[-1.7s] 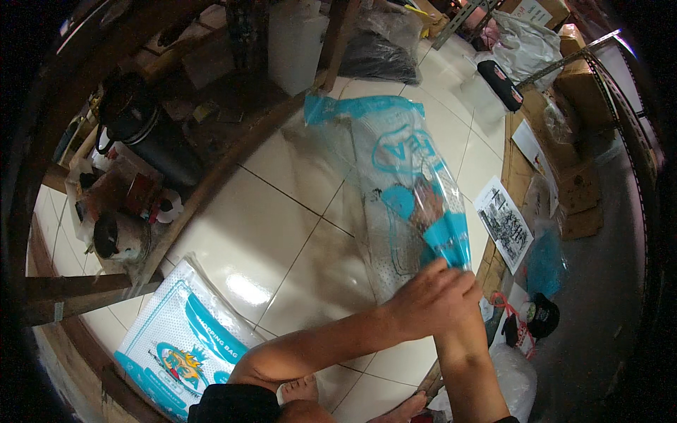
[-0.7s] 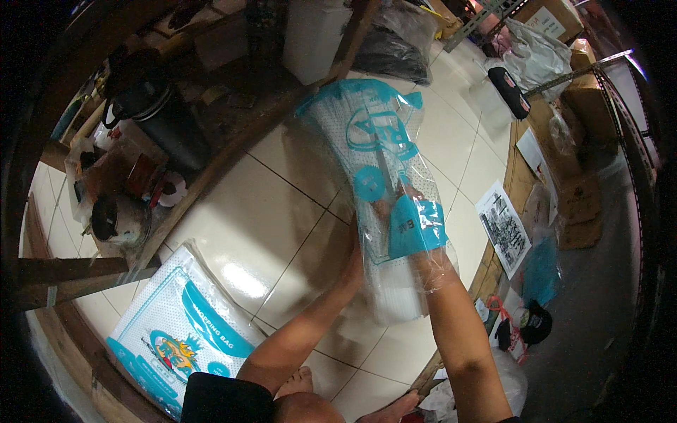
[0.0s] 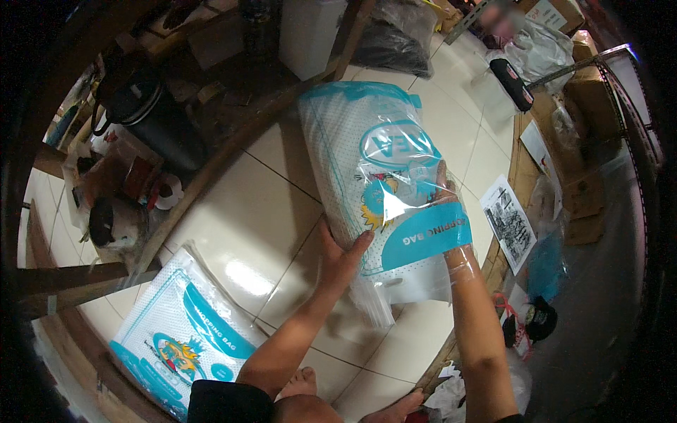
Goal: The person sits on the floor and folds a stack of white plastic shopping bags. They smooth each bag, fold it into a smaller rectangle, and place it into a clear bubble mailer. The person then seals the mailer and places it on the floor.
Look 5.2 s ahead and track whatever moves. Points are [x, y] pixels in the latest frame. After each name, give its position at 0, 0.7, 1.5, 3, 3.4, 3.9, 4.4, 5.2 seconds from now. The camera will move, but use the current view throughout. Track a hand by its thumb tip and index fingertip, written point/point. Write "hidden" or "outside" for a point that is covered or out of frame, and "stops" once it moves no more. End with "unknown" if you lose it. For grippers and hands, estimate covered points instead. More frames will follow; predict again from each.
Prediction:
clear plastic mailer with teal print: [385, 182] [383, 195] [371, 229] [379, 244] [398, 260] [393, 245] [383, 245] [388, 241]
stack of white plastic shopping bags: [379, 206] [379, 214] [370, 248] [372, 261] [387, 276] [389, 254] [379, 258] [386, 253]
left hand: [363, 232]/[335, 214] [351, 248]/[334, 239] [348, 313]/[340, 296] [310, 315]/[293, 286] [360, 335]/[367, 307] [390, 331]/[392, 322] [354, 337]/[373, 319] [377, 334]/[381, 328]
right hand: [428, 199]/[430, 178] [402, 238]/[408, 212] [412, 292]/[424, 271] [407, 326]/[413, 310] [396, 333]/[405, 316] [390, 336]/[394, 318] [386, 334]/[406, 314] [387, 331]/[399, 309]

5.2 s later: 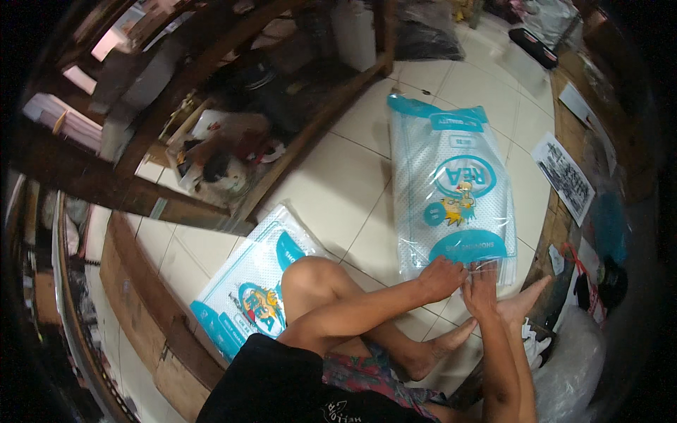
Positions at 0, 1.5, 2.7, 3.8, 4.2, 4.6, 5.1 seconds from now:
clear plastic mailer with teal print: [453, 192] [450, 190] [448, 187] [457, 192] [459, 190] [455, 170] [456, 186]
left hand: [453, 282]/[457, 277] [484, 298]/[486, 291] [486, 290]/[497, 273] [499, 286]/[505, 272] [498, 282]/[504, 265] [497, 279]/[501, 265] [485, 286]/[498, 268]
right hand: [463, 282]/[472, 260] [548, 258]/[521, 251] [550, 251]/[528, 254] [543, 263]/[542, 272] [546, 265]/[542, 274] unknown

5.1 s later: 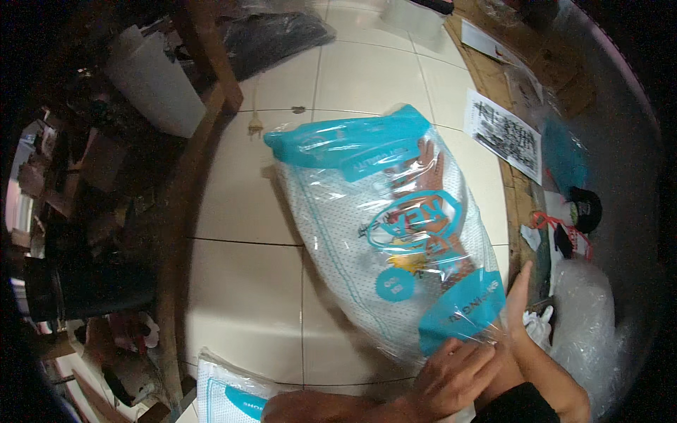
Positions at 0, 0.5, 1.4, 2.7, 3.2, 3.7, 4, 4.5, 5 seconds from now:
clear plastic mailer with teal print: [391, 231] [398, 235] [394, 239] [388, 240] [403, 242] [390, 241] [395, 242] [398, 246] [399, 246]
stack of white plastic shopping bags: [387, 237] [394, 243] [386, 244] [390, 254] [404, 256] [393, 254] [397, 253] [400, 258] [401, 257]
left hand: [488, 372]/[499, 352] [479, 358]/[486, 344] [445, 346]/[445, 342] [362, 316]/[351, 305] [379, 336]/[369, 318] [379, 344]/[362, 332] [381, 346]/[371, 331] [456, 318]/[463, 298] [480, 309]/[480, 308]
right hand: [533, 262]/[499, 255] [462, 267]/[481, 239] [447, 282]/[461, 252] [470, 262]/[480, 236] [481, 266]/[482, 243] [460, 286]/[482, 255] [477, 271]/[479, 253] [475, 315]/[497, 278] [481, 287]/[487, 273]

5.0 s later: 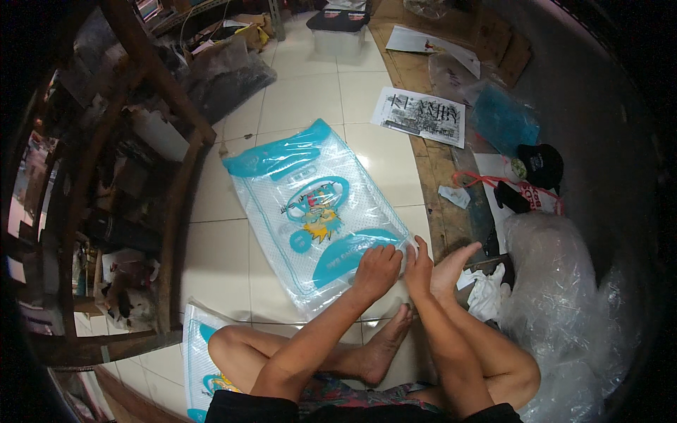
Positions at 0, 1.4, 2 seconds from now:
left hand: [396, 262]/[395, 261] [402, 213]/[382, 211] [391, 201]/[386, 186]

